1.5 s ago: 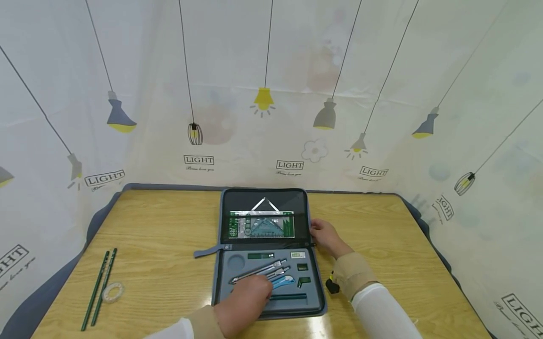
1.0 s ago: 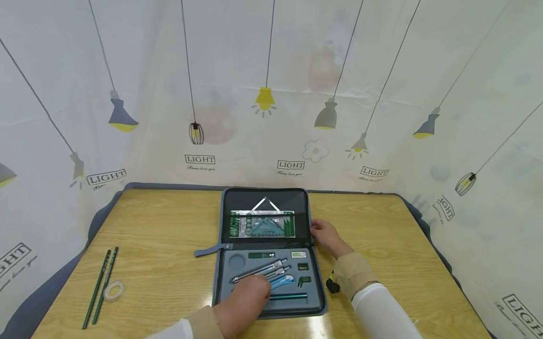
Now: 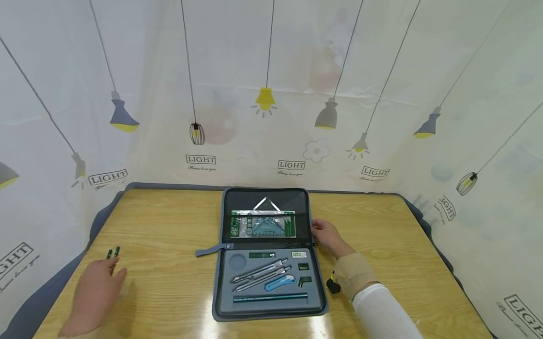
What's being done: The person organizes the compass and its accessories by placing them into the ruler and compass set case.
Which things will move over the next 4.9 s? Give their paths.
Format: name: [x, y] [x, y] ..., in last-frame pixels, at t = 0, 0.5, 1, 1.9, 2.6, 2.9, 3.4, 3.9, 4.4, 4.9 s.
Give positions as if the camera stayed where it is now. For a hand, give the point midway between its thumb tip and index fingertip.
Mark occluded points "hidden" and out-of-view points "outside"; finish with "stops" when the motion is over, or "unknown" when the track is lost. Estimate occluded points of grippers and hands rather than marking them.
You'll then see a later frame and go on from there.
green pencil: [109, 255] [109, 255] [98, 284] [119, 264] [172, 253] [187, 253] [231, 269] [269, 297] stops
left hand: [131, 262] [94, 287] [103, 289] [128, 266] [179, 253] [192, 254] [232, 269] [266, 292] [264, 295] [265, 296]

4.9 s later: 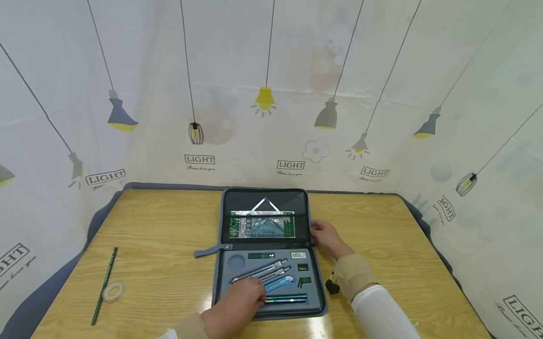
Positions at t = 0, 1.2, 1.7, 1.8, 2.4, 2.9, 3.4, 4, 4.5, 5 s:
clear tape roll: [113, 291] [113, 291] [113, 291] [113, 291] [113, 291] [113, 291] [113, 291] [113, 291] [114, 281] [135, 267]
left hand: [265, 297] [265, 297] [254, 286] [243, 279] [127, 263] [109, 284] [109, 283] [112, 275] [116, 271] [116, 268]

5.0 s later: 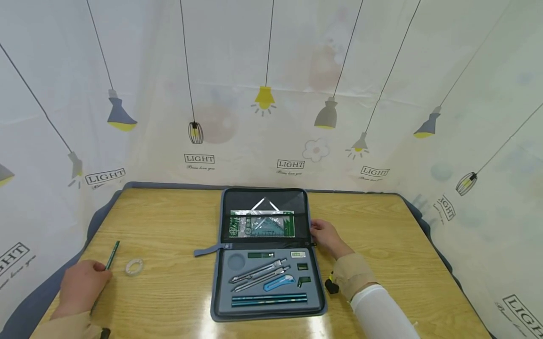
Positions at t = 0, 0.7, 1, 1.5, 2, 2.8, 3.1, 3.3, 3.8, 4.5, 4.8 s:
green pencil: [104, 276] [164, 252] [198, 254] [249, 275] [274, 301] [278, 302] [279, 304] [279, 304] [269, 304] stops
left hand: [116, 267] [172, 250] [203, 253] [251, 273] [273, 299] [277, 297] [275, 297] [275, 298] [269, 289] [166, 250] [137, 260]

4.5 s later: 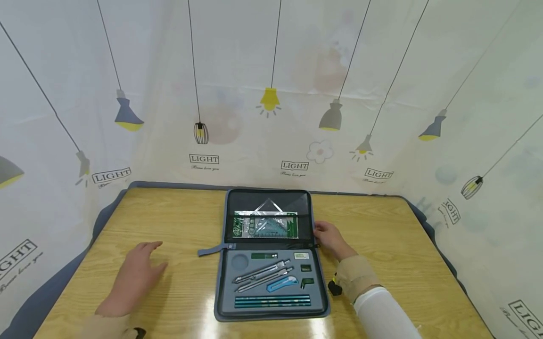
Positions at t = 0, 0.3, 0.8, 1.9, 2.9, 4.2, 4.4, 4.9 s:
clear tape roll: [139, 265] [139, 265] [139, 265] [156, 257] [230, 254] [241, 262] [241, 262] [242, 255]
left hand: [171, 250] [142, 259] [141, 261] [165, 253] [234, 252] [245, 260] [245, 262] [241, 252]

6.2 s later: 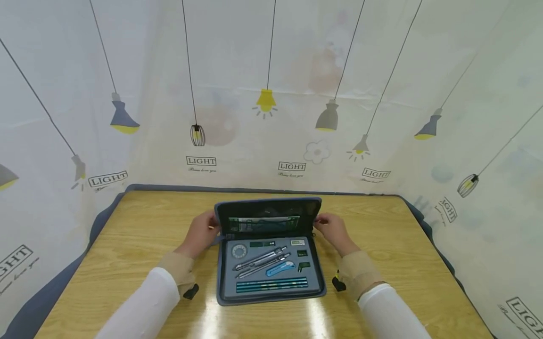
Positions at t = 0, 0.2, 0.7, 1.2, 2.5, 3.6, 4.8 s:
blue zippered compass set case: [269, 254] [270, 261] [270, 263] [271, 265] [273, 262] [270, 253] [277, 255]
left hand: [224, 221] [223, 229] [223, 246] [236, 259] [244, 263] [244, 250] [252, 275]
right hand: [313, 219] [314, 225] [314, 240] [315, 235] [313, 230] [327, 274] [312, 219]

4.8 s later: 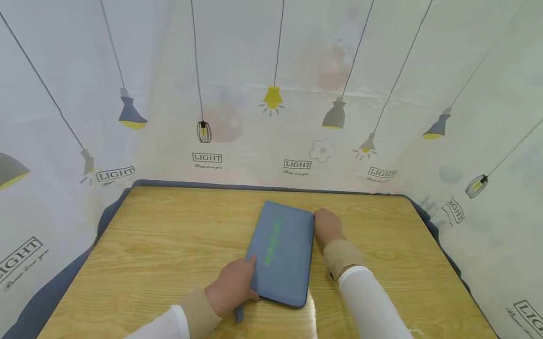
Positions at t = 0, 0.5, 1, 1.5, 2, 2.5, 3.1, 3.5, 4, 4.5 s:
blue zippered compass set case: [282, 252] [282, 252] [283, 251] [283, 250] [285, 250] [285, 250] [283, 243] [281, 240] [279, 237] [277, 236]
left hand: [257, 272] [258, 272] [263, 278] [270, 261] [255, 228] [253, 228] [244, 233] [241, 242] [242, 247] [234, 248]
right hand: [317, 218] [316, 243] [316, 255] [312, 239] [312, 238] [313, 238] [329, 242] [331, 249] [327, 269] [323, 270]

